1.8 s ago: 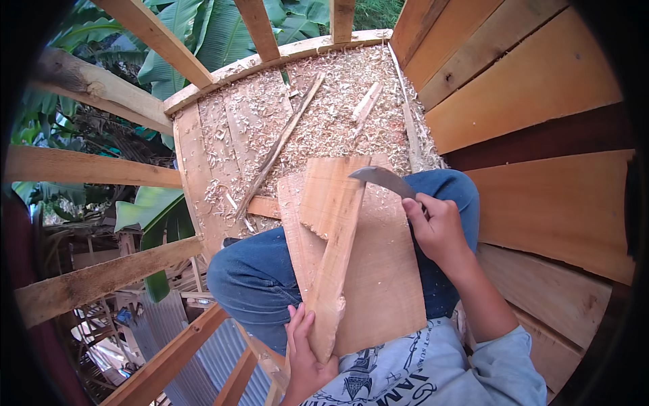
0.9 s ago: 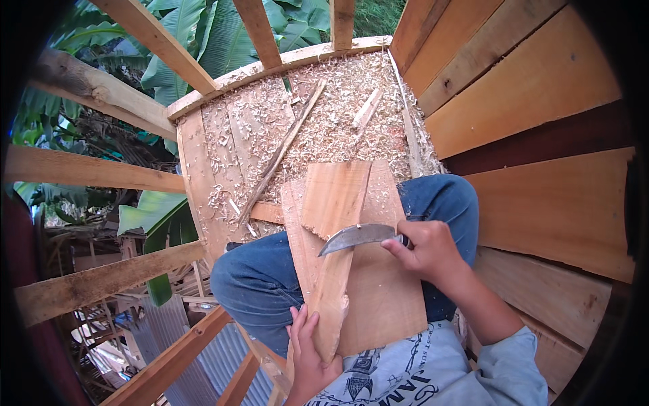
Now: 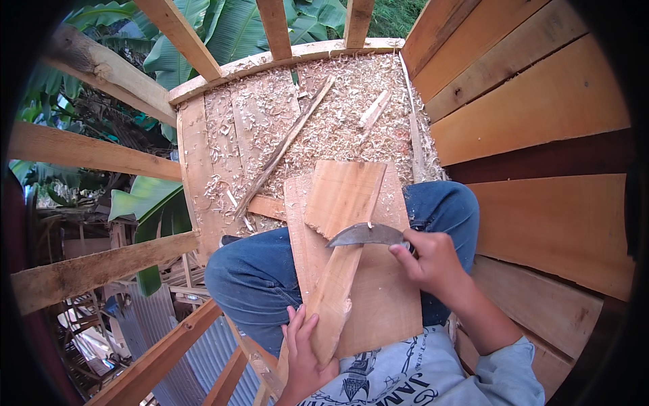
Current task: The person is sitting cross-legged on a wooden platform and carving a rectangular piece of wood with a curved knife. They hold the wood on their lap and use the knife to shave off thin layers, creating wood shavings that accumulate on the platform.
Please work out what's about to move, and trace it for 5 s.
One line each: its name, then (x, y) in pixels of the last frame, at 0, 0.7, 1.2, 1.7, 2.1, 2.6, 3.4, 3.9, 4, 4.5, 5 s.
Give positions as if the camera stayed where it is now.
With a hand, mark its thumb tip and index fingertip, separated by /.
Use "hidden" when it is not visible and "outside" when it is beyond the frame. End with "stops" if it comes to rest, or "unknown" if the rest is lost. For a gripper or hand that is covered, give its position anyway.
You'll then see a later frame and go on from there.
curved knife: (377, 234) (370, 262) (393, 227) (406, 217) (413, 202) (370, 285) (425, 151) (434, 145) (435, 143) (377, 273) (396, 227)
carved notched wood piece: (337, 264) (346, 264) (353, 266) (360, 270) (367, 263) (362, 263) (344, 266) (341, 266) (340, 266) (341, 267) (344, 271)
left hand: (334, 353)/(315, 316) (337, 355)/(316, 318) (345, 357)/(323, 319) (355, 358)/(328, 319) (349, 358)/(325, 323) (341, 356)/(323, 321) (335, 356)/(319, 315) (341, 350)/(319, 313) (341, 349)/(317, 311) (345, 347)/(319, 311) (350, 345)/(323, 308)
right hand: (386, 255)/(406, 251) (386, 270)/(410, 267) (400, 240)/(433, 243) (407, 232)/(439, 232) (412, 231)/(437, 231) (383, 280)/(410, 271) (418, 177)/(428, 194) (430, 175)/(431, 191) (434, 174)/(432, 190) (395, 287)/(408, 284) (404, 240)/(433, 241)

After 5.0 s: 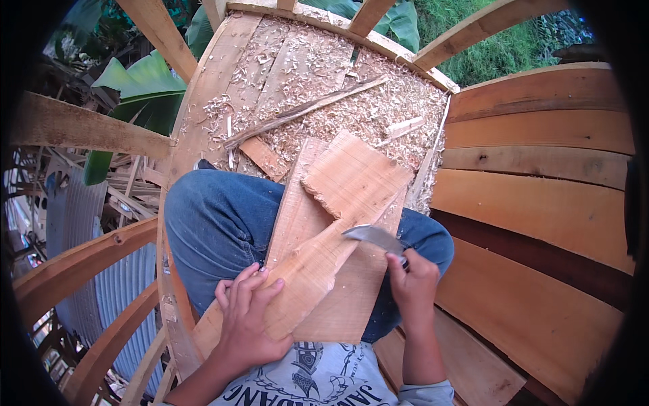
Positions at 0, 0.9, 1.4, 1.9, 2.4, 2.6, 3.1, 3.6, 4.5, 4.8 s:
curved knife: (379, 239) (455, 205) (429, 156) (430, 157) (444, 168) (432, 160) (339, 256) (406, 206) (342, 260) (396, 215)
carved notched wood piece: (316, 256) (321, 256) (315, 244) (243, 215) (307, 259) (313, 264) (326, 279) (319, 286) stops
left hand: (288, 333)/(282, 284) (285, 334)/(280, 286) (273, 336)/(267, 285) (205, 294)/(199, 259) (276, 316)/(269, 284) (281, 314)/(273, 284) (290, 327)/(281, 304) (287, 332)/(279, 312) (286, 336)/(279, 319) (286, 337)/(277, 320)
right hand: (383, 254)/(405, 267) (454, 220)/(453, 245) (415, 172)/(414, 198) (412, 171)/(411, 193) (425, 178)/(415, 188) (427, 181)/(413, 203) (350, 276)/(364, 282) (404, 230)/(407, 247) (354, 280)/(370, 285) (401, 238)/(407, 255)

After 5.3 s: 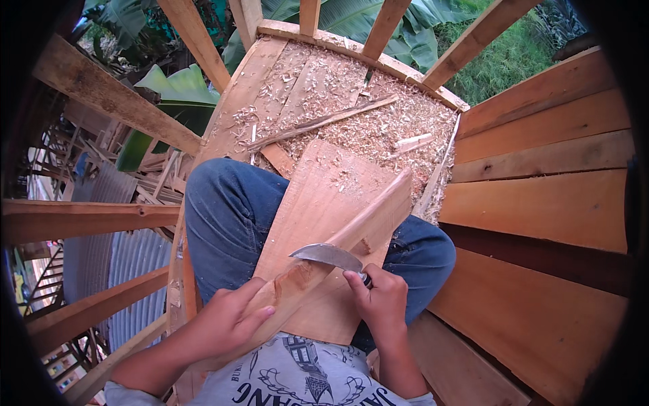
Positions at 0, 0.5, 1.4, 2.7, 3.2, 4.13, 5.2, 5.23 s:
curved knife: (335, 257) (348, 248) (333, 252) (325, 249) (392, 231) (395, 225) (319, 254) (320, 250)
carved notched wood piece: (309, 274) (305, 272) (308, 266) (308, 266) (311, 264) (308, 262) (301, 263) (302, 261)
left hand: (271, 312)/(267, 297) (266, 314)/(265, 298) (266, 309)/(264, 294) (266, 309)/(267, 293) (268, 309)/(267, 292) (260, 310)/(260, 294) (257, 301)/(258, 289) (257, 299)/(258, 287)
right hand: (343, 272)/(364, 284) (355, 270)/(372, 283) (342, 267)/(370, 280) (334, 271)/(358, 281) (390, 253)/(402, 271) (392, 248)/(403, 269) (329, 274)/(348, 281) (331, 271)/(349, 278)

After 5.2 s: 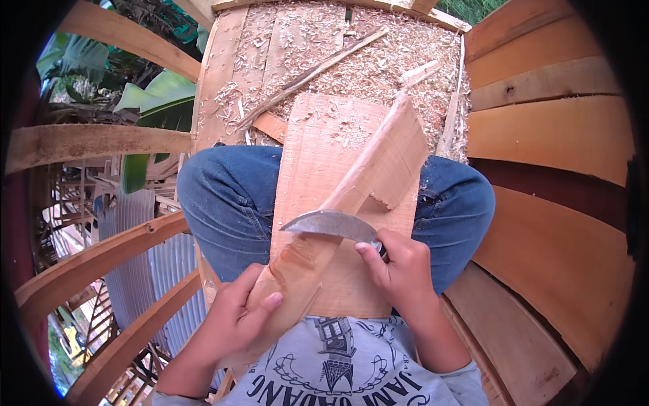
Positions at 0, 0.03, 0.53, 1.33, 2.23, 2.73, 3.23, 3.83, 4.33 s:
curved knife: (338, 225) (338, 220) (349, 206) (324, 223) (427, 138) (434, 141) (407, 158) (380, 228) (368, 288)
carved notched wood piece: (319, 242) (320, 238) (328, 224) (313, 234) (318, 226) (328, 230) (330, 231) (346, 252) (380, 245)
left hand: (278, 295)/(278, 280) (278, 293)/(278, 278) (282, 290)/(279, 274) (276, 294)/(273, 277) (275, 306)/(271, 285) (281, 313)/(275, 291) (286, 314)/(278, 292) (293, 328)/(291, 293) (303, 333)/(313, 293)
right hand: (353, 247)/(377, 249) (355, 243)/(378, 246) (368, 228)/(393, 236) (345, 238)/(372, 249) (416, 172)/(426, 198) (418, 174)/(423, 197) (405, 186)/(420, 205) (385, 232)/(417, 241) (374, 287)/(402, 283)

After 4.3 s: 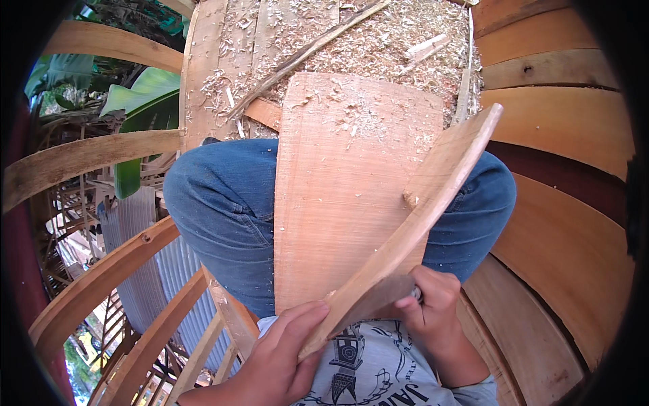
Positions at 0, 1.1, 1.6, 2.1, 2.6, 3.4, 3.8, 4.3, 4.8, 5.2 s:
curved knife: (383, 295) (519, 227) (514, 188) (418, 286) (428, 285) (503, 178) (477, 50) (438, 38) (444, 41) (449, 46)
carved notched wood piece: (396, 249) (414, 245) (410, 253) (411, 253) (404, 259) (398, 243) (342, 210) (319, 193) (325, 205) (323, 212)
left hand: (316, 348)/(324, 309) (323, 351)/(331, 308) (324, 353)/(333, 309) (326, 355)/(334, 311) (326, 355)/(334, 311) (318, 345)/(323, 305) (297, 301)/(268, 282) (285, 248)/(252, 253) (295, 236)/(262, 238) (298, 232)/(263, 234)
right hand: (391, 298)/(419, 285) (507, 238)/(491, 263) (506, 217)/(498, 244) (440, 306)/(468, 316) (449, 293)/(472, 301) (509, 204)/(505, 234) (460, 65)/(457, 84) (428, 57)/(428, 79) (428, 60)/(432, 85) (433, 65)/(437, 90)

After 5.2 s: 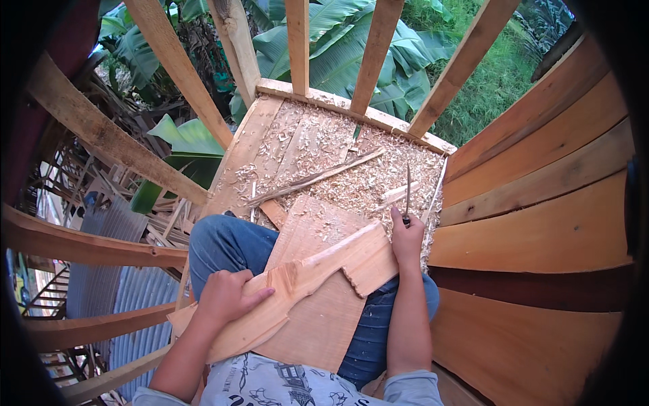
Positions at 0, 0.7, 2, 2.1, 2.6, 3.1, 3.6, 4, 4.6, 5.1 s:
curved knife: (409, 195) (404, 199) (299, 283) (318, 273) (338, 263) (364, 259) (367, 257) (364, 253) (318, 298) (351, 269)
carved notched wood piece: (292, 286) (267, 295) (284, 303) (286, 299) (295, 303) (301, 306) (308, 307) (309, 302) stops
left hand: (273, 292)/(247, 287) (246, 318)/(245, 313) (261, 331)/(273, 298) (260, 331)/(272, 297) (266, 340)/(274, 302) (273, 350)/(282, 311) stops
right hand: (393, 208)/(393, 226) (403, 215)/(401, 239) (310, 293)/(328, 304) (326, 284)/(339, 297) (336, 279)/(351, 294) (356, 273)/(364, 288) (360, 278)/(370, 293) (357, 277)/(364, 287) (332, 299)/(348, 304) (355, 279)/(363, 289)

